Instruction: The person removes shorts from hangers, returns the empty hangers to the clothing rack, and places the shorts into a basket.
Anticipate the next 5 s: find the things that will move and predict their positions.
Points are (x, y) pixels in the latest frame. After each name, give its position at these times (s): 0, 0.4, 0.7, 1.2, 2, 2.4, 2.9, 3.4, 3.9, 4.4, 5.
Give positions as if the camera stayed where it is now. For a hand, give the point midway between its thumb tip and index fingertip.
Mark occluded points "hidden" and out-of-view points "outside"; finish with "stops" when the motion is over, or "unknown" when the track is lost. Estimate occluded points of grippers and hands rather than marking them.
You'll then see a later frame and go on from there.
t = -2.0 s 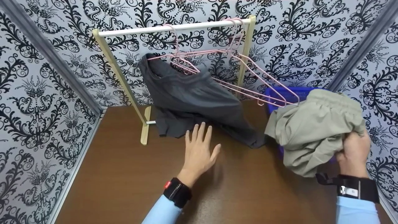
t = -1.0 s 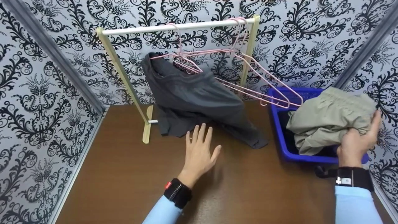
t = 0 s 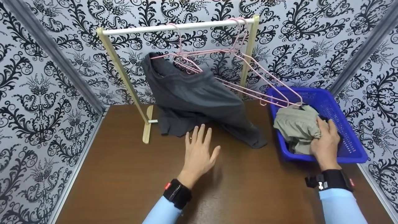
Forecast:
right hand: (320, 131) (308, 139) (308, 139) (305, 143) (304, 137) (296, 129) (275, 118) (266, 110) (258, 103) (252, 96) (238, 99)

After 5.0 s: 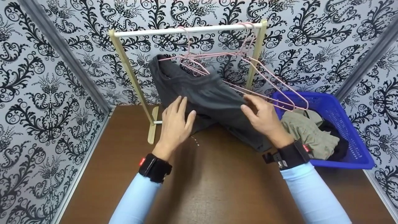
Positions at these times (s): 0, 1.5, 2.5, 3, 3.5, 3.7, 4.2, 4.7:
dark gray shorts: (203, 102) (204, 101) (215, 105) (218, 111) (217, 118) (217, 121) (214, 131) (213, 136)
pink hanger: (193, 67) (194, 69) (210, 68) (213, 77) (215, 90) (215, 95) (211, 110) (210, 116)
left hand: (191, 105) (191, 106) (189, 104) (188, 106) (187, 107) (186, 108) (183, 110) (178, 111)
right hand: (245, 102) (241, 96) (260, 102) (263, 111) (264, 124) (263, 128) (259, 139) (258, 146)

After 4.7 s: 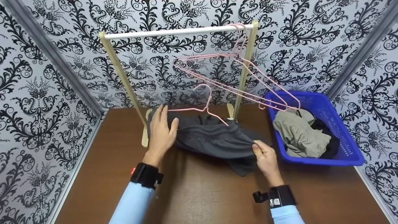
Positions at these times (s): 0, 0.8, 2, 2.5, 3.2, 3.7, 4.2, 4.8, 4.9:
pink hanger: (205, 118) (206, 126) (211, 127) (215, 129) stops
left hand: (172, 113) (169, 118) (172, 129) (174, 130) (176, 131) (175, 129) (173, 130) (169, 131) (169, 132)
right hand: (253, 146) (256, 148) (263, 143) (258, 136) (255, 140) (258, 140) stops

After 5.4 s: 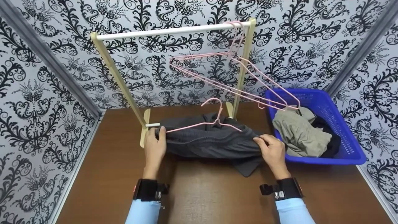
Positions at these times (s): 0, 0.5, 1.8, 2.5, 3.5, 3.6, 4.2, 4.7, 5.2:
pink hanger: (215, 131) (216, 130) (217, 129) (218, 127) (220, 123) (220, 123) (219, 116) (220, 119) (218, 121)
left hand: (162, 132) (159, 129) (152, 129) (152, 127) (151, 122) (153, 122) (165, 130) (167, 129) (172, 132)

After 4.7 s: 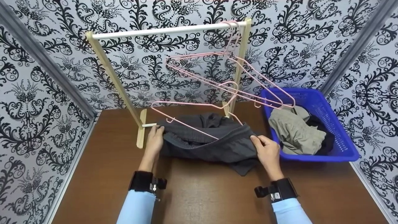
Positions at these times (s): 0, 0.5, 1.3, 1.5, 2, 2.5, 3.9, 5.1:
pink hanger: (216, 118) (215, 121) (212, 121) (211, 122) (210, 123) (206, 125) (203, 128) (194, 125)
left hand: (164, 129) (169, 132) (176, 133) (179, 134) (184, 125) (185, 116) (188, 119) (175, 117)
right hand: (255, 143) (252, 144) (250, 143) (249, 142) (249, 142) (247, 141) (245, 137) (254, 136)

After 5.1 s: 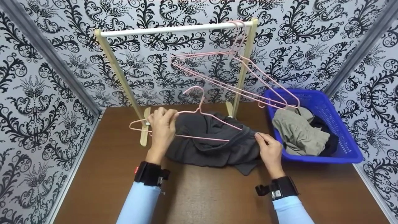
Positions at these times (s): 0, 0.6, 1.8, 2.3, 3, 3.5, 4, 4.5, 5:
pink hanger: (198, 124) (195, 122) (192, 120) (199, 122) (203, 126) (204, 127) (207, 121) (212, 113) (216, 100)
left hand: (179, 116) (176, 115) (175, 114) (180, 116) (187, 117) stops
right hand: (257, 136) (260, 138) (262, 143) (263, 133) (255, 140) (258, 143) (261, 140) (265, 135) (269, 127)

